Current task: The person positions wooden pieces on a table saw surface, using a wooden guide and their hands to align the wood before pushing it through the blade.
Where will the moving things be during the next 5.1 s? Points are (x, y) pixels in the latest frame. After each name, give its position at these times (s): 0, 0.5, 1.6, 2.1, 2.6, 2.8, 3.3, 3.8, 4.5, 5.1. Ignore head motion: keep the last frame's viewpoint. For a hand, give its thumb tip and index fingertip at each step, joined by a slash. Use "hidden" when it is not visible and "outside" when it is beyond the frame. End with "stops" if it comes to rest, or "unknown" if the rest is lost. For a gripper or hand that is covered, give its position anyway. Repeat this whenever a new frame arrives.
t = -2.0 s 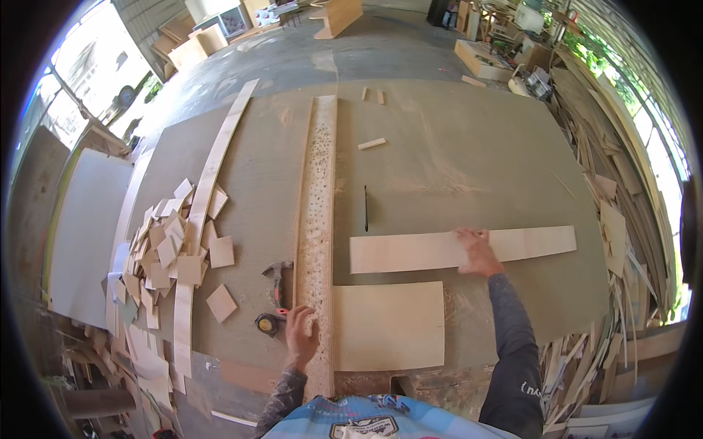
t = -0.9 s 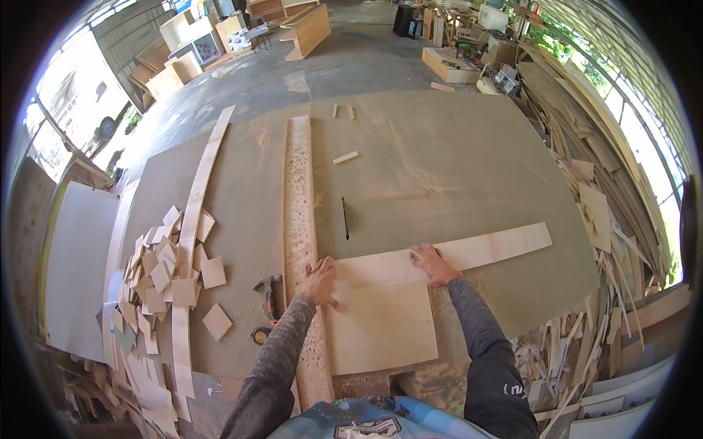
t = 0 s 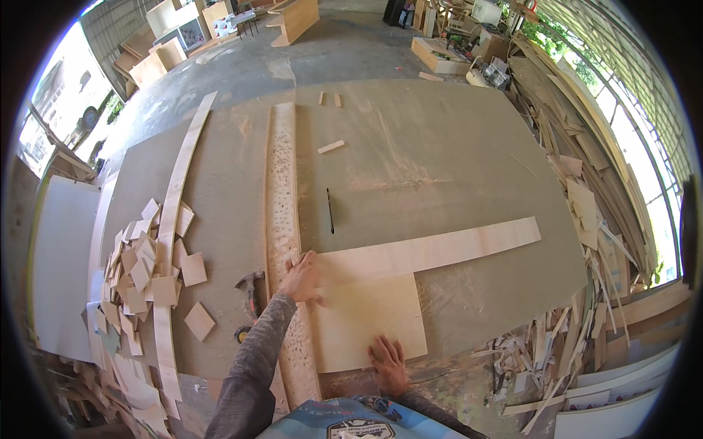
long plywood strip: (433, 251) (425, 227) (431, 197) (430, 195) (430, 195) (430, 195) (428, 196) (436, 228) (417, 257) (423, 255)
wide plywood push board: (368, 323) (364, 298) (359, 265) (365, 310) (370, 321) stops
small plywood square: hidden hidden (317, 213) (322, 259) (245, 257) (144, 275) hidden hidden hidden hidden
left hand: (322, 307)/(318, 281) (315, 285)/(307, 261) (313, 250)/(304, 217) (315, 290)/(307, 269) (237, 264)/(236, 269) (180, 292)/(179, 293) (348, 352)/(337, 324) (347, 353)/(339, 325) (342, 351)/(335, 323) (322, 302)/(316, 256)
right hand: (369, 368)/(368, 351) (363, 347)/(361, 330) (360, 313)/(352, 296) (367, 358)/(362, 343) (371, 370)/(367, 356) (370, 365)/(370, 354) (411, 210)/(404, 186) (437, 247)/(428, 217) (410, 271)/(389, 257) (398, 267)/(385, 255)

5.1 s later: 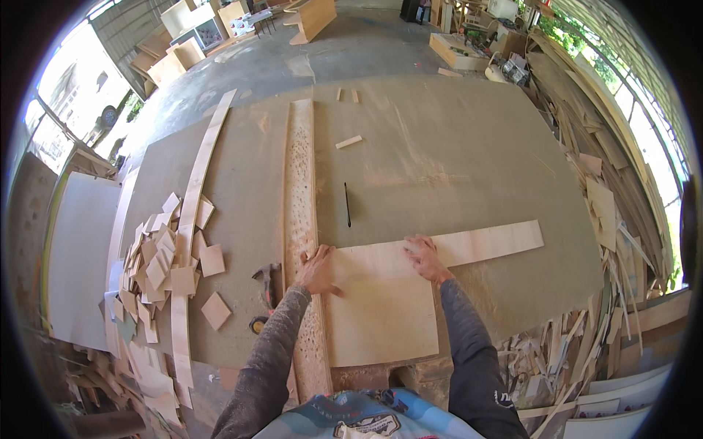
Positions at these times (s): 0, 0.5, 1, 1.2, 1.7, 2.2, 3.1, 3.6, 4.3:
long plywood strip: (439, 251) (440, 251) (441, 252) (441, 251) (436, 239) (435, 222) (438, 195) stops
wide plywood push board: (383, 320) (383, 320) (384, 320) (383, 319) (380, 307) (378, 287) (374, 257) (378, 285) (379, 313)
small plywood square: hidden hidden hidden hidden hidden hidden (334, 207) (337, 233) (174, 242)
left hand: (338, 296)/(333, 250) (332, 296)/(330, 251) (335, 296)/(331, 249) (334, 296)/(331, 251) (331, 285)/(329, 242) (326, 267)/(326, 224) (324, 238)/(325, 198) (325, 262)/(328, 225) (207, 271)/(203, 268)
right hand: (415, 264)/(402, 251) (388, 357)/(416, 323) (387, 364)/(408, 328) (366, 369)/(374, 343) (364, 356)/(371, 333) (363, 338)/(369, 313) (357, 306)/(364, 281) (360, 336)/(367, 313) (383, 333)/(386, 320)

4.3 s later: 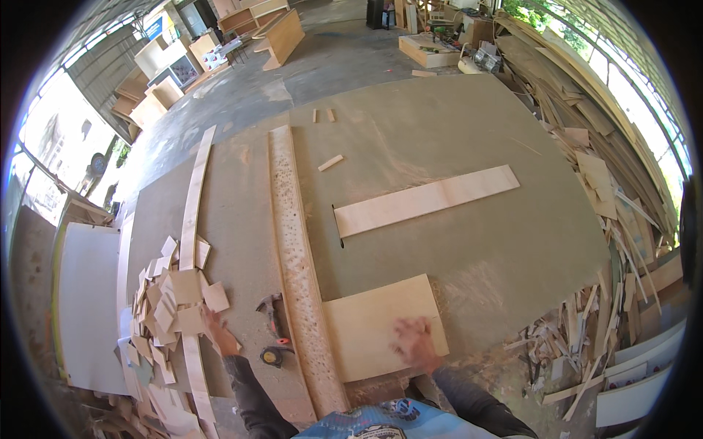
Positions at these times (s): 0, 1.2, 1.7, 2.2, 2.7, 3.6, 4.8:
long plywood strip: (431, 198) (423, 253) (419, 257) (428, 254) (428, 254) (418, 234) (418, 201)
wide plywood push board: (386, 327) (386, 329) (386, 329) (386, 329) (389, 326) (382, 304) (374, 276)
left hand: (211, 308)/(208, 305) (352, 331)/(345, 315) (347, 332)/(343, 307) (340, 317)/(331, 265) (336, 316)/(326, 265) (325, 296)/(322, 249) (317, 265)/(316, 223)
right hand: (393, 345)/(393, 332) (432, 266)/(412, 243) (422, 272)/(401, 259) (418, 270)/(401, 257) (387, 375)/(394, 350) (381, 354)/(387, 330) (372, 323)/(375, 298)

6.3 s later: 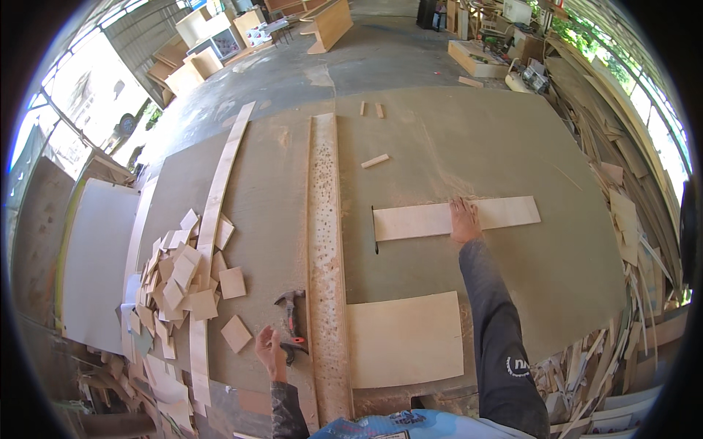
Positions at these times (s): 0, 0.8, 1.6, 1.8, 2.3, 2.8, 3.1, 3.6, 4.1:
long plywood strip: (458, 217) (455, 267) (443, 273) (453, 271) (447, 274) (444, 267) (441, 252) (441, 226) (448, 214)
wide plywood push board: (405, 340) (405, 340) (405, 340) (405, 340) (407, 337) (407, 331) (404, 317) (403, 290) (401, 294)
left hand: (273, 332)/(266, 326) (306, 331)/(299, 321) (370, 319)/(361, 273) (369, 320)/(364, 270) (366, 317)/(357, 267) (358, 313)/(356, 263) (355, 297)/(354, 251) (353, 274)/(351, 229) (352, 275)/(350, 231)
right hand: (457, 226)/(453, 201) (469, 284)/(460, 255) (437, 275)/(429, 267) (440, 278)/(434, 266) (396, 386)/(399, 366) (397, 378)/(398, 361) (395, 365)/(396, 347) (392, 339)/(393, 323) (390, 344)/(390, 329)

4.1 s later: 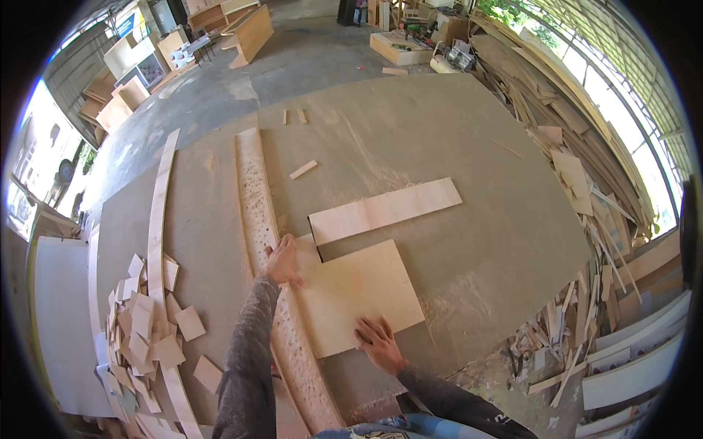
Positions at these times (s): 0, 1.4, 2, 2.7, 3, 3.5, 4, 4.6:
long plywood strip: (387, 209) (387, 209) (403, 221) (385, 281) (383, 282) (389, 282) (392, 280) (380, 256)
wide plywood push board: (358, 297) (378, 349) (378, 349) (378, 349) (378, 349) (378, 349) (379, 346) (369, 323)
small plywood square: (305, 251) (156, 339) stops
left hand: (305, 289)/(293, 244) (302, 354)/(285, 340) (364, 372)/(352, 347) (362, 368)/(354, 343) (347, 353)/(337, 326) (332, 337)/(310, 283) (332, 339)/(309, 288) (311, 319)/(302, 270)
right hand: (361, 349)/(355, 334) (397, 273)/(394, 256) (416, 238)/(407, 204) (392, 281)/(382, 273) (386, 281)/(377, 276) (384, 305)/(378, 288) (382, 393)/(378, 375) (371, 372)/(367, 353)

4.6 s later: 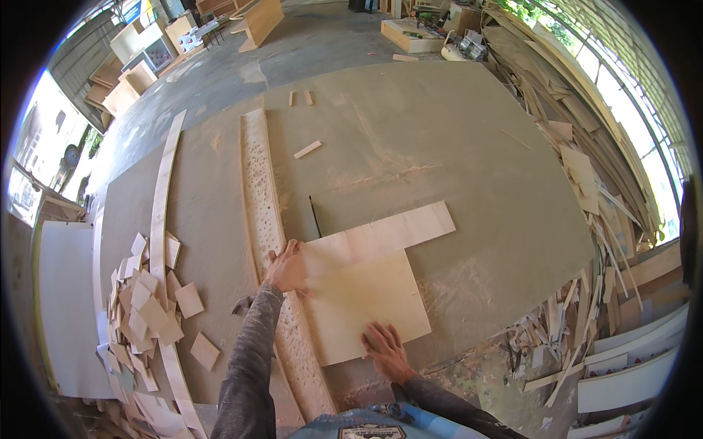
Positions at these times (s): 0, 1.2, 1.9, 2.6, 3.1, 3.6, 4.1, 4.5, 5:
long plywood strip: (379, 238) (378, 199) (378, 199) (382, 198) (399, 232) (363, 256) (360, 261) (363, 259) (369, 259)
wide plywood push board: (366, 306) (356, 280) (372, 320) stops
small plywood square: hidden (304, 235) (287, 283) (172, 311) stops
left hand: (308, 300)/(302, 250) (299, 273)/(294, 223) (275, 289)/(271, 289) (257, 360)/(242, 358) (257, 363)/(246, 357) (281, 342)/(268, 333) (324, 307)/(310, 274) (322, 305)/(306, 258) (319, 307)/(308, 259)
right hand: (366, 357)/(363, 337) (354, 330)/(351, 310) (365, 372)/(361, 359) (396, 202)/(387, 181) (427, 245)/(414, 214) (392, 261)/(373, 241) (376, 254)/(364, 242) (379, 316)/(378, 299) (369, 369)/(366, 350)

